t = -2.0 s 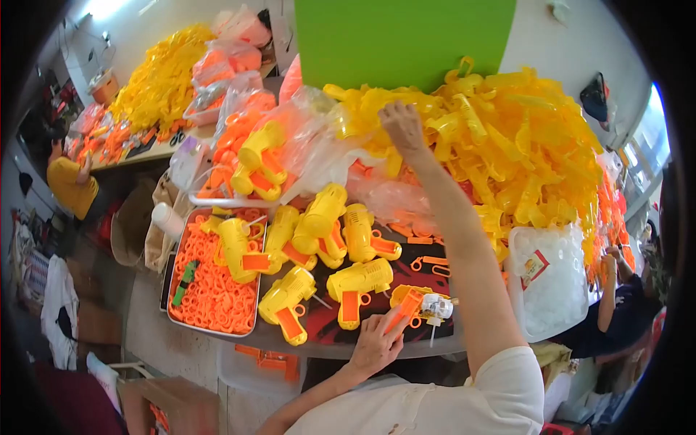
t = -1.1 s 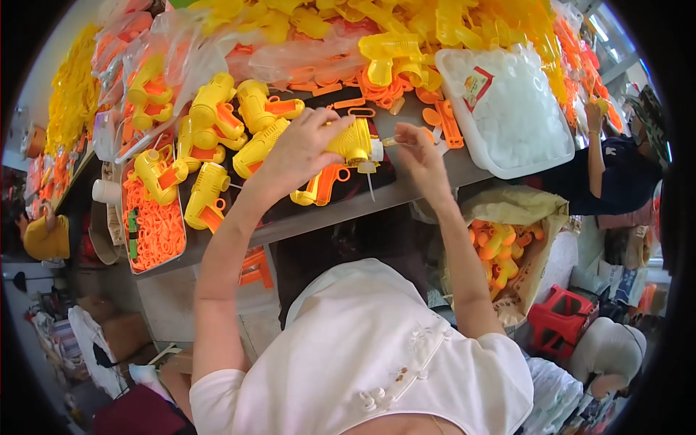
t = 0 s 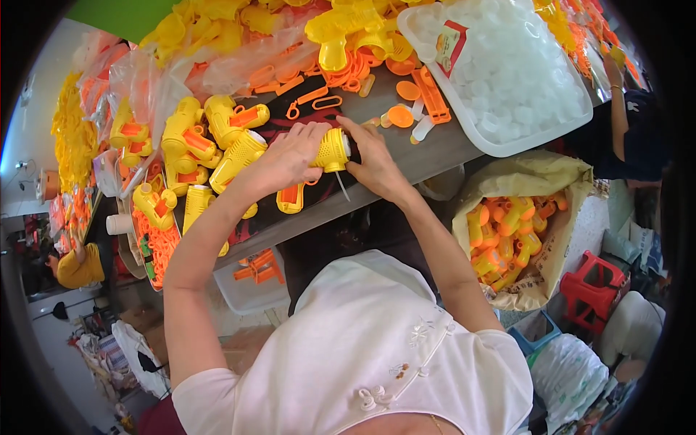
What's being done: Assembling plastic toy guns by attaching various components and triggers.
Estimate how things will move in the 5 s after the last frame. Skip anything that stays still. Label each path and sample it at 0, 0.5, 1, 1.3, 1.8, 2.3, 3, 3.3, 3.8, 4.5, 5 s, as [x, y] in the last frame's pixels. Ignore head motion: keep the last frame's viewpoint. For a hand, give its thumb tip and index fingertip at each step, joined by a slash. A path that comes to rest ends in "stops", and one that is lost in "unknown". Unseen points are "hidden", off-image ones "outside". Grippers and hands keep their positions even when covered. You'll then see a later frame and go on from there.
yellow and orange toy gun: [313, 159] [318, 161] [321, 168] [308, 168] [256, 155] [242, 189] [264, 175] [231, 225] [255, 247] [261, 237] [258, 245]
yellow gun shell half: [339, 28] [339, 28] [339, 28] [339, 28] [339, 28] [339, 28] [339, 28] [339, 28] [339, 28] [327, 12] [328, 18]
left hand: [317, 173]/[329, 127] [309, 177]/[321, 122] [326, 187]/[313, 149] [319, 185]/[299, 148] [279, 192]/[253, 138] [229, 210]/[211, 148] [274, 201]/[253, 149] [226, 229]/[218, 199] [249, 248]/[244, 220] [259, 239]/[249, 211] [271, 252]/[243, 217]
right hand: [350, 165]/[339, 118] [336, 161]/[341, 119] [330, 157]/[327, 139] [309, 182]/[309, 130] [289, 182]/[294, 102] [313, 186]/[303, 155] [321, 191]/[313, 171] [291, 207]/[278, 189] [325, 100]/[325, 95] [327, 38]/[332, 33] [340, 137]/[331, 131]

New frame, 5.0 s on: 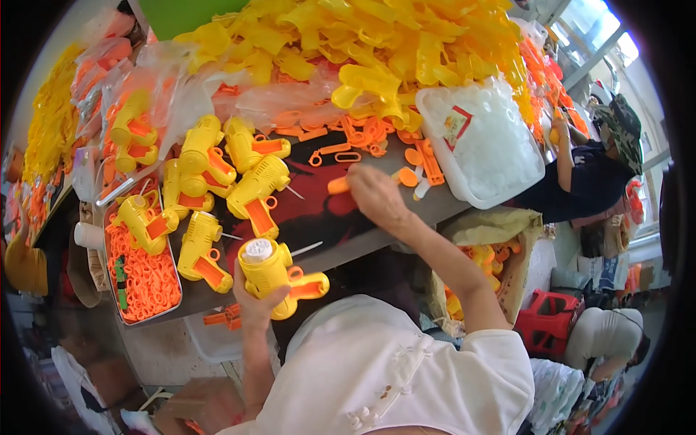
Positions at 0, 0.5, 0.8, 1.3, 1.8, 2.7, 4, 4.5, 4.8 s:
yellow and orange toy gun: [276, 278] [302, 218] [326, 212] [339, 194] [347, 215] [285, 270] [325, 204] [322, 227] [327, 224]
orange muzzle ring: [339, 185] [337, 199] [352, 189] [364, 185] [366, 208] [259, 238] [286, 183] [293, 230] [299, 224]
narrow orange plastic strip: [335, 148] [335, 148] [335, 148] [335, 148] [335, 148] hidden [334, 221] hidden hidden
left hand: [289, 287]/[255, 250] [312, 239]/[299, 192] [332, 233]/[325, 185] [343, 221]/[340, 170] [345, 238]/[366, 183] [258, 269]/[281, 227] [328, 222]/[281, 178] [320, 245]/[300, 213] [326, 242]/[306, 211]
right hand: [358, 187]/[353, 180] [337, 210]/[342, 186] [361, 208]/[348, 170] [373, 204]/[358, 164] [384, 181]/[361, 163] [336, 153]/[330, 148] [340, 243]/[349, 187] [322, 132]/[320, 129] [313, 127]/[312, 126]

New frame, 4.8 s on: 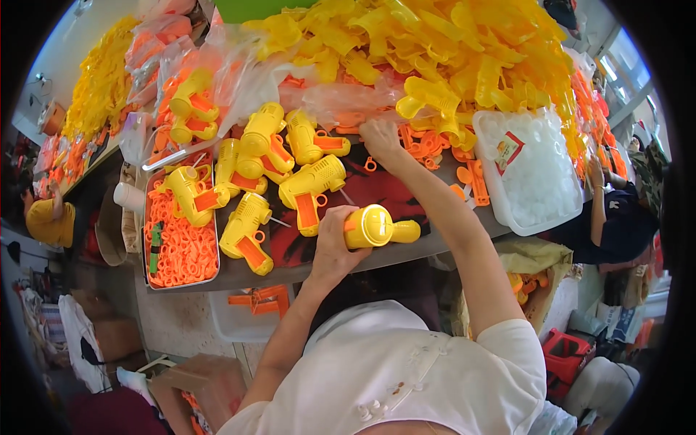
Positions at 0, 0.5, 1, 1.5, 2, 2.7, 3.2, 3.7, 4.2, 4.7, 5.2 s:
yellow and orange toy gun: [373, 227] [385, 210] [396, 222] [400, 235] [397, 236] [338, 227] [370, 239] [393, 253] [342, 255] [381, 207] [376, 208]
orange muzzle ring: [347, 223] [359, 216] hidden hidden hidden hidden hidden hidden [324, 216] [387, 176] [389, 176]
large orange dome cap: hidden [398, 196] [411, 214] [414, 231] [409, 230] [329, 215] [365, 222] [412, 276] [394, 260] [376, 245] [359, 230]
small orange grip cap: hidden [376, 182] [376, 182] [376, 182] [376, 182] [381, 202] [417, 230] [403, 251] [391, 268] [397, 253] [397, 252]
left hand: [368, 245]/[355, 211] [388, 234]/[370, 195] [397, 237]/[400, 195] [396, 248]/[407, 211] [397, 254]/[402, 221] [350, 240]/[311, 204] [377, 255]/[354, 206] [386, 277]/[390, 236] [342, 242]/[319, 219] [386, 196]/[368, 170] [296, 99]/[294, 96]
right hand: [367, 133]/[366, 132] [405, 172]/[397, 177] [407, 210]/[400, 191] [402, 211]/[396, 186] [387, 198]/[383, 197] [387, 193]/[364, 185] [407, 177]/[370, 192] [423, 234]/[417, 247] [380, 160]/[381, 156] [348, 105]/[347, 103] [307, 77]/[318, 70]

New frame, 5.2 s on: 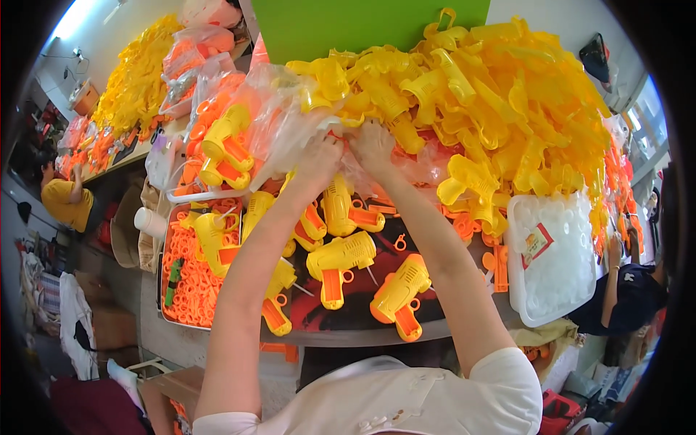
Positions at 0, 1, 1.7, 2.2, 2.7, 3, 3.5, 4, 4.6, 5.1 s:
yellow and orange toy gun: [400, 294] [400, 294] [400, 294] [400, 294] [400, 294] [400, 294] [400, 294] [404, 294] [371, 301] [376, 309]
orange muzzle ring: [419, 264] [419, 264] [419, 264] [419, 264] [419, 264] [419, 264] [419, 264] [416, 264] [374, 266] [383, 275]
small orange grip cap: [412, 335] [412, 335] [412, 335] [412, 335] [412, 335] [412, 335] [412, 335] [412, 335] [401, 336] [401, 348]
clear plastic bag of orange rings: [299, 130] [303, 128] [305, 128] [316, 129] [306, 135] [320, 138] stops
handful of orange rings: hidden hidden hidden hidden [347, 145] [392, 186] [422, 217] [412, 219] stops
small orange ring: hidden hidden hidden hidden hidden hidden hidden hidden [410, 276] [411, 294]
left hand: [335, 156]/[334, 152] [342, 138]/[337, 133] [335, 144]/[339, 132] [348, 151]/[361, 133] [353, 158]/[363, 134] [399, 199]/[403, 165] [415, 220]/[427, 197] [402, 293]/[396, 254] [378, 302]/[357, 261] [384, 304]/[365, 261]
right hand: [349, 132]/[361, 125] [355, 140]/[360, 138] [358, 136]/[365, 138] [360, 139]/[361, 140] [353, 135]/[362, 138] [396, 147]/[403, 138] [442, 268]/[443, 263] [433, 261]/[433, 253] [413, 283]/[416, 279] [414, 300]/[419, 287]

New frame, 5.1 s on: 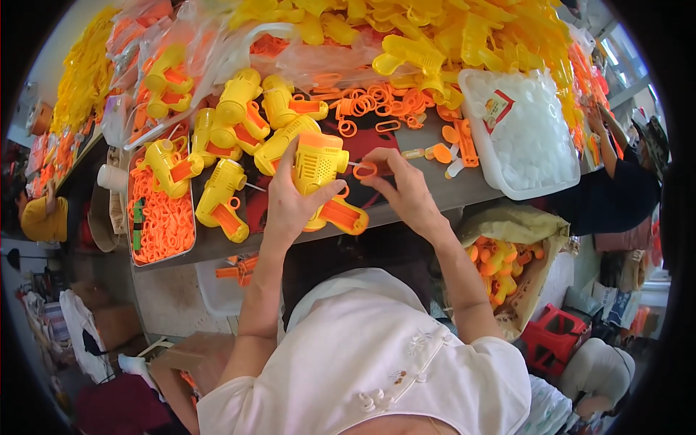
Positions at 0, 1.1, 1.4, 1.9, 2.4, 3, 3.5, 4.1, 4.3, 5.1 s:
yellow and orange toy gun: [322, 181] [351, 171] [350, 163] [353, 172] [344, 183] [346, 180] [354, 178] [369, 170] stops
orange muzzle ring: [321, 140] [350, 142] [350, 133] [383, 160] hidden hidden [386, 161] [403, 154] stops
small orange grip cap: [361, 223] [368, 233] [365, 225] [337, 224] [345, 227] [343, 229] [342, 229] [358, 220] stops
small orange ring: [365, 170] [361, 168] [367, 173] [375, 182] hidden hidden [379, 184] [395, 177] [398, 176] hidden
orange oval frame: [387, 126] [387, 126] [387, 126] [385, 124] hidden hidden [345, 174] [363, 163] stops
small gold label strip: [412, 153] [412, 153] [412, 153] [412, 153] [412, 153] [412, 153] [406, 155] [397, 148] [395, 151] [366, 163]
left hand: [336, 182]/[304, 137] [365, 165]/[339, 134] [365, 156]/[345, 132] [360, 187]/[355, 139] [342, 191]/[334, 158] [336, 180]/[333, 162] [329, 176]/[329, 164] [355, 170]/[349, 153] [357, 173]/[352, 159] [358, 172]/[353, 160]
right hand: [370, 176]/[372, 160] [373, 163]/[361, 142] [370, 156]/[360, 138] [395, 130]/[395, 122] [346, 163]/[347, 156] [344, 166]/[350, 163] [407, 158]/[407, 150] [410, 136]/[408, 134] [404, 148]/[403, 148] [376, 160]/[385, 155]

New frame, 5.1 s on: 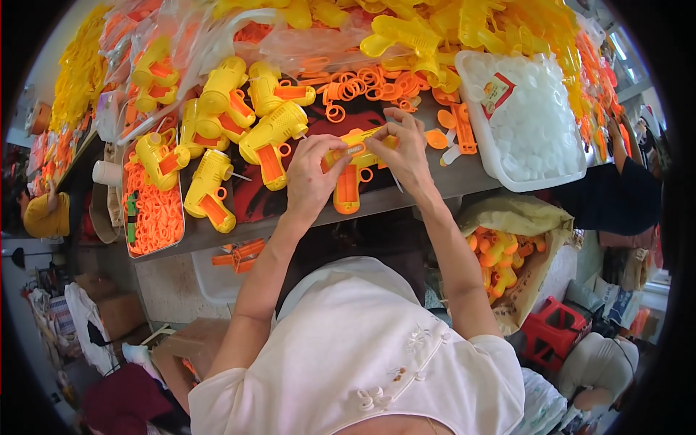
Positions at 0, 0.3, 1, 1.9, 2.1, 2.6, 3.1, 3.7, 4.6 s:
yellow and orange toy gun: [355, 157] [355, 155] [356, 158] [354, 158] [326, 153] [349, 171] [348, 168] [350, 161] [365, 160]
large orange dome cap: hidden hidden hidden hidden [317, 130] [375, 159] [376, 155] [376, 151] [386, 148]
small orange grip cap: [347, 209] [346, 208] [347, 209] [345, 209] [332, 192] [384, 208] [386, 197] stops
small orange ring: hidden hidden [388, 163] hidden hidden hidden [326, 187] [324, 186] hidden
left hand: [346, 159]/[340, 147] [344, 162]/[340, 148] [344, 167]/[346, 157] [333, 165]/[335, 146] [340, 172]/[312, 127] [346, 187]/[341, 146] [331, 151]/[334, 135] [341, 157]/[333, 137] [352, 161]/[348, 147]
right hand: [366, 146]/[376, 141] [375, 155]/[368, 142] [374, 141]/[367, 127] [369, 175]/[360, 131] [353, 153]/[341, 121] [330, 68]/[328, 66] [357, 146]/[359, 141] [419, 106]/[420, 107] [419, 141]/[421, 147]

